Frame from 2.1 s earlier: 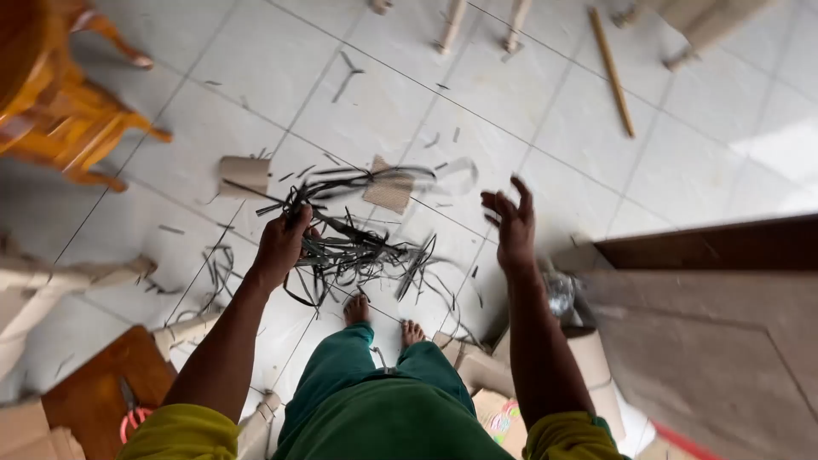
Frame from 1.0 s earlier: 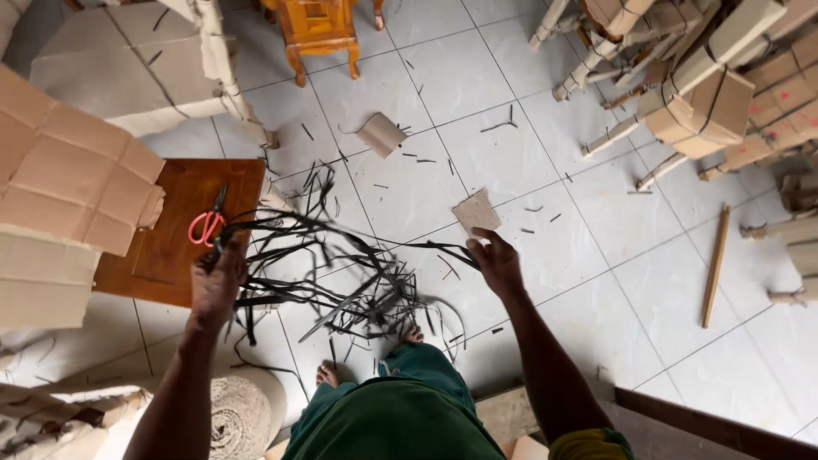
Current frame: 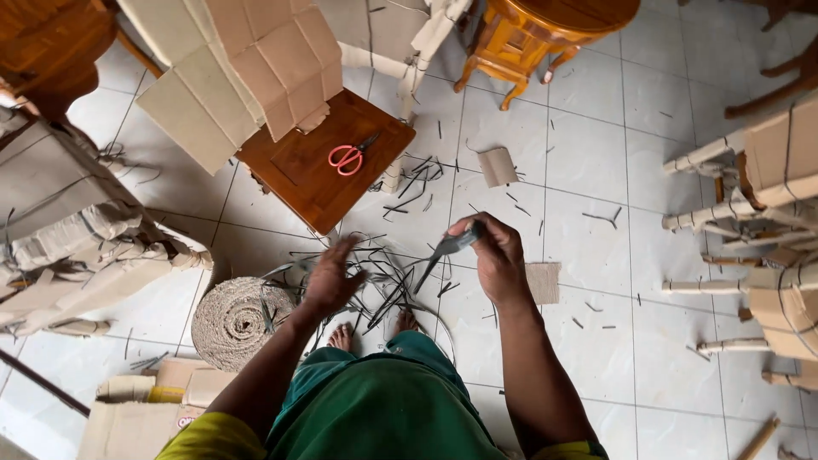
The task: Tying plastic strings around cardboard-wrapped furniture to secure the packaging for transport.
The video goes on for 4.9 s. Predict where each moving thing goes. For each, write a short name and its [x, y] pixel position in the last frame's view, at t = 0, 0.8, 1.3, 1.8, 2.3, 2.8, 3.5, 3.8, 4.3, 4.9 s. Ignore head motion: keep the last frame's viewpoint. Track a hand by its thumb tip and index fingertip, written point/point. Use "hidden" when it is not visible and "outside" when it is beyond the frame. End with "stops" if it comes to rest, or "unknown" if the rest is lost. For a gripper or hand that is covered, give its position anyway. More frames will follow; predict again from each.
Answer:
tangled bundle of black plastic strings: [390, 275] [360, 240] [369, 233] [369, 235] [358, 234] [369, 234] [383, 233] [387, 236] [380, 234] [407, 210]
left hand: [364, 276]/[358, 239] [411, 233]/[408, 235] [391, 232]/[385, 234] [393, 223]/[388, 224] [408, 233]/[410, 233] [396, 230]/[400, 227] [378, 208]/[379, 214] [379, 205]/[379, 209] [310, 222]/[310, 229] [439, 220]/[433, 194]
right hand: [467, 223]/[449, 230] [425, 213]/[419, 204] [403, 222]/[398, 223] [403, 221]/[390, 216] [397, 221]/[395, 218] [404, 224]/[409, 209] [403, 212]/[399, 207] [399, 212]/[397, 209] [537, 146]/[528, 145] [544, 107]/[537, 81]

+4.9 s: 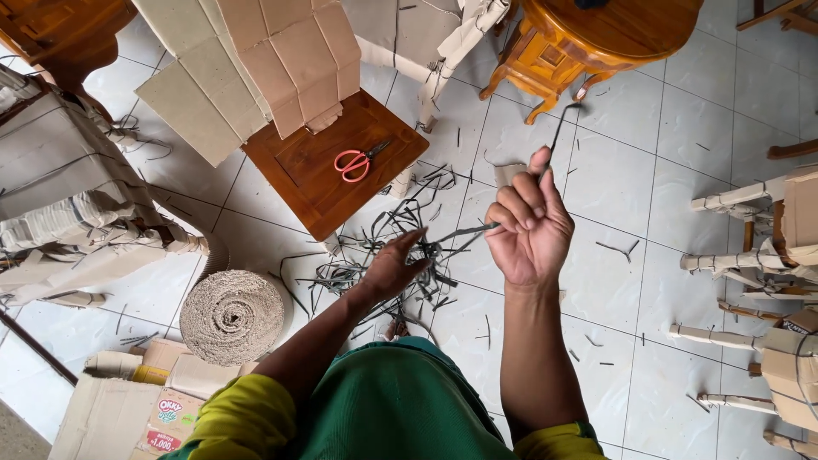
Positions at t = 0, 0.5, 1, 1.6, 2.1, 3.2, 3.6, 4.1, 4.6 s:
tangled bundle of black plastic strings: [390, 256] [375, 257] [378, 254] [392, 272] [392, 272] [394, 284] [401, 282] stops
left hand: [428, 262]/[427, 231] [410, 254]/[426, 242] [416, 251]/[427, 254] [408, 250]/[408, 271] [408, 246]/[407, 269] [423, 262]/[412, 257] [410, 257]/[411, 252] [416, 253]/[420, 238] [396, 252]/[418, 226]
right hand: [548, 175]/[543, 148] [555, 214]/[555, 213] [427, 238]/[423, 236] [426, 233]/[423, 232] [410, 253]/[405, 229] [412, 257]/[416, 253] [424, 254]/[419, 255] [424, 251]/[415, 229] [427, 237]/[427, 229]

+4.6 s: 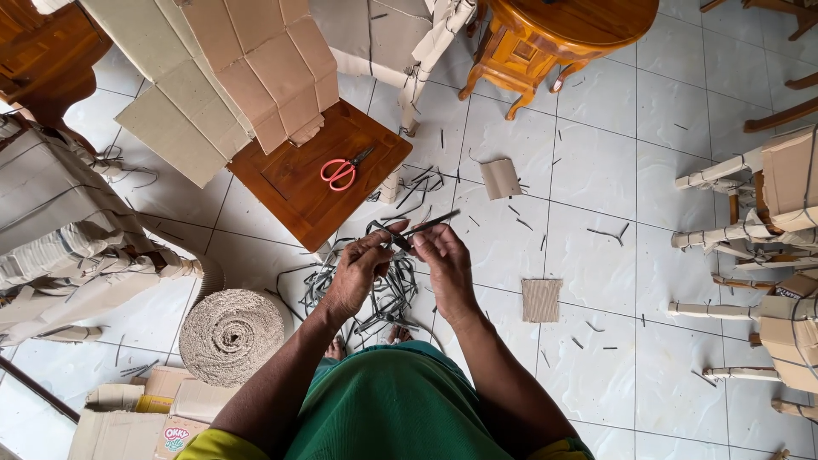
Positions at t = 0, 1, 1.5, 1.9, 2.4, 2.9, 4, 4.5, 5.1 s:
tangled bundle of black plastic strings: [390, 279] [388, 282] [389, 281] [391, 280] [392, 283] [378, 283] [402, 279] [399, 319] [409, 277]
left hand: [386, 253]/[406, 226] [401, 237]/[409, 225] [397, 238]/[406, 232] [387, 256]/[407, 226] [389, 250]/[398, 233] [283, 192]/[286, 192] [148, 162]/[180, 176] [461, 295]/[460, 319] [413, 257]/[405, 235]
right hand: [415, 236]/[415, 228] [404, 249]/[406, 236] [409, 250]/[409, 244] [396, 255]/[392, 239] [412, 249]/[408, 259] [471, 241]/[467, 247] [577, 257]/[571, 266] [386, 250]/[371, 271] [408, 228]/[399, 231]

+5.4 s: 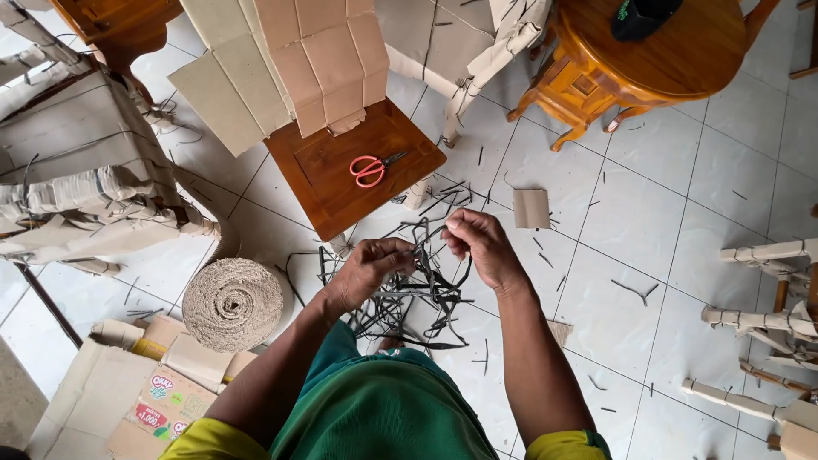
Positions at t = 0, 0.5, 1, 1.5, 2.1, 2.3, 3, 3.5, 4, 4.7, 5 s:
tangled bundle of black plastic strings: [412, 284] [375, 221] [321, 170] [326, 146] [353, 133] [353, 129] [358, 139] [341, 163] [311, 131] [339, 123] [349, 122]
left hand: [411, 256]/[420, 256] [384, 199]/[386, 193] [336, 150]/[336, 138] [329, 121]/[334, 120] [354, 106]/[363, 99] [360, 97]/[368, 90] [291, 67]/[304, 70] [44, 28]/[35, 7] outside [340, 100]/[342, 111] [333, 100]/[347, 90]
right hand: [447, 223]/[443, 232] [408, 167]/[401, 175] [350, 125]/[348, 131] [341, 111]/[338, 110] [374, 94]/[375, 95] [373, 93]/[372, 97] [452, 115]/[450, 117] [582, 252]/[582, 241] [543, 210]/[550, 206] [343, 79]/[335, 89] [385, 78]/[375, 91]

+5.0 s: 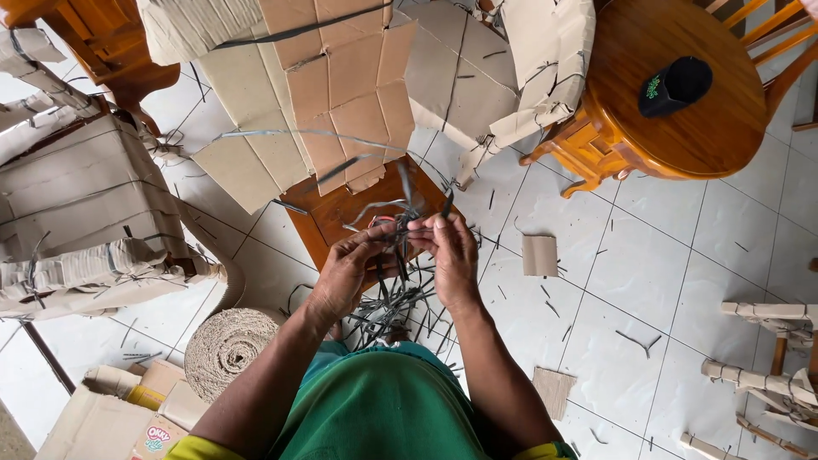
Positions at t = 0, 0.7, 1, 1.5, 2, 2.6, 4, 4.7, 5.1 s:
tangled bundle of black plastic strings: [399, 262] [403, 265] [405, 252] [404, 260] [417, 264] [421, 270] [378, 249] [362, 248] [360, 249]
left hand: [385, 242]/[398, 226] [400, 259]/[398, 239] [407, 250]/[404, 236] [359, 228]/[326, 212] [435, 266]/[429, 253] [420, 247]/[430, 257] [363, 233]/[376, 238] [371, 242]/[374, 239] [368, 233]/[375, 237]
right hand: [439, 219]/[426, 227] [441, 222]/[431, 226] [420, 224]/[410, 228] [467, 213]/[458, 221] [460, 214]/[453, 220] [451, 231]/[458, 217] [410, 211]/[410, 218] [395, 218]/[405, 193] [374, 230]/[367, 224]

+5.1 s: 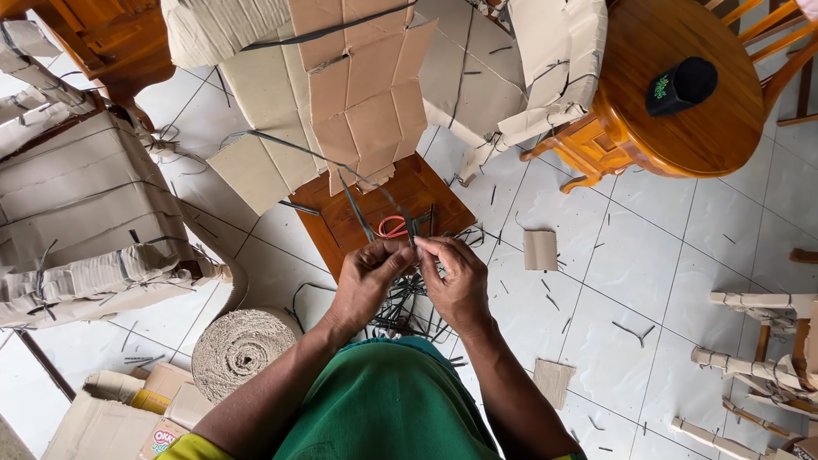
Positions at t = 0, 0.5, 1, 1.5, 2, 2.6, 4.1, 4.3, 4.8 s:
tangled bundle of black plastic strings: [406, 266] [410, 259] [416, 267] [418, 271] [413, 275] [404, 280] [387, 245] [409, 219] [402, 195]
left hand: [415, 250]/[421, 253] [410, 250]/[412, 254] [423, 251]/[425, 256] [413, 255]/[413, 252] [411, 266]/[409, 265] [396, 266]/[398, 266] [381, 250]/[386, 258] [403, 215]/[409, 220] [407, 129]/[408, 157]
right hand: [420, 247]/[413, 241] [422, 254]/[418, 249] [428, 253]/[422, 240] [429, 254]/[423, 246] [420, 260]/[416, 256] [413, 261]/[407, 257] [384, 238]/[383, 239] [408, 204]/[407, 203] [419, 211]/[415, 211]

